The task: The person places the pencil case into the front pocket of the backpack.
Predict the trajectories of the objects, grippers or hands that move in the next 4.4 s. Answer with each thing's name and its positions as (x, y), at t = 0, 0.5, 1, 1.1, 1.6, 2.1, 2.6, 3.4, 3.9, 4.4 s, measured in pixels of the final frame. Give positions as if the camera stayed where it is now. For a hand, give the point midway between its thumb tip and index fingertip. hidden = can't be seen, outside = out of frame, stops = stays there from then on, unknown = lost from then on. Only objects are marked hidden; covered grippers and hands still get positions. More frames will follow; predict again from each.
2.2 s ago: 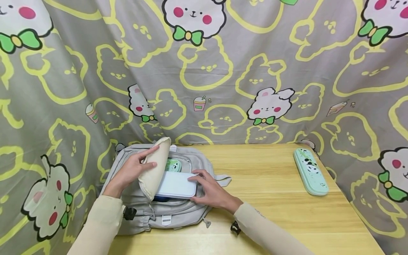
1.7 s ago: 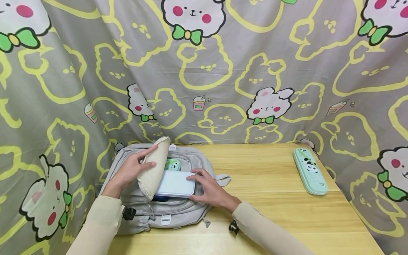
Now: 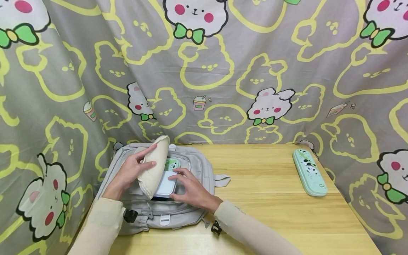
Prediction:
right hand: (168, 189) (166, 189) (165, 188) (165, 189) (165, 190) (173, 189) (187, 187) (209, 184) (223, 183) (238, 181)

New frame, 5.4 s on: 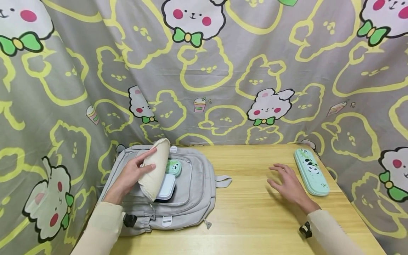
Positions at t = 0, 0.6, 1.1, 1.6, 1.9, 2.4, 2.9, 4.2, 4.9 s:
mint green panda pencil case: (311, 171) (311, 171) (311, 171) (311, 171) (311, 171) (310, 170) (310, 171) (302, 168) (287, 166)
right hand: (271, 175) (284, 174) (297, 174) (304, 175) (308, 175) (310, 177) (312, 177) (308, 174) (294, 173)

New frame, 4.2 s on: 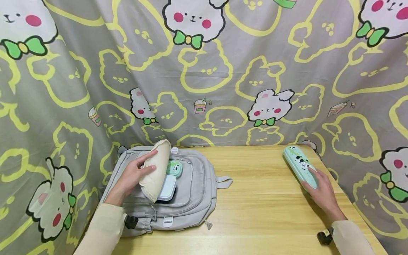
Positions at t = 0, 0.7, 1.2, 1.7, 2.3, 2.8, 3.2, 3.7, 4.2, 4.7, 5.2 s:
mint green panda pencil case: (302, 168) (287, 166) (278, 165) (268, 164) (254, 164) (244, 162) (238, 162) (231, 163) (222, 165) (213, 166) (205, 166)
right hand: (309, 175) (295, 173) (285, 172) (276, 172) (262, 171) (252, 169) (247, 169) (240, 170) (231, 171) unknown

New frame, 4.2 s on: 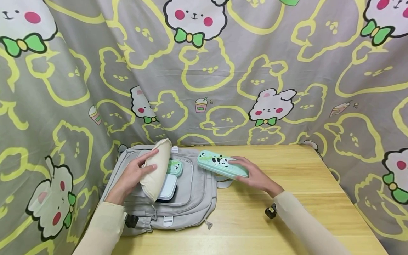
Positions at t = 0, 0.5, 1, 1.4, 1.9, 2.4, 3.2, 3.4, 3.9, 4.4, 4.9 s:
mint green panda pencil case: (222, 165) (214, 165) (206, 166) (200, 166) (193, 166) (190, 166) (186, 165) (185, 166) (183, 166) (186, 167) (190, 167)
gray backpack: (159, 191) (159, 190) (160, 191) (159, 191) (159, 190) (160, 190) (160, 190) (160, 190) (160, 190) (163, 191) (168, 192)
left hand: (156, 158) (156, 158) (157, 158) (156, 158) (156, 157) (157, 157) (158, 157) (159, 157) (160, 157) (164, 158) (169, 159)

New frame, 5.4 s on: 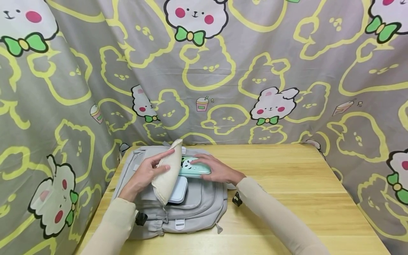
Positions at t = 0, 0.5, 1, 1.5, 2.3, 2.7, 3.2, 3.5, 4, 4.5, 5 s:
left hand: (171, 159) (169, 158) (168, 158) (168, 158) (170, 159) (170, 159) (170, 159) (169, 159) (175, 158) (181, 158) (181, 159)
right hand: (195, 171) (198, 171) (204, 171) (206, 170) (201, 169) (198, 168) (194, 168) stops

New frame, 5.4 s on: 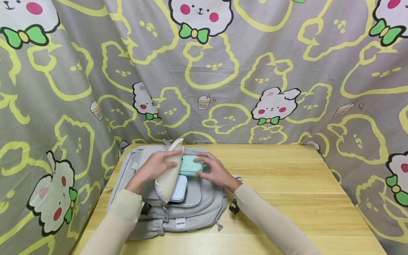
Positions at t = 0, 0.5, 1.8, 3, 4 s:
left hand: (179, 157) (177, 158) (177, 158) (181, 147) (202, 163)
right hand: (195, 168) (197, 167) (186, 166) (200, 164) (234, 157)

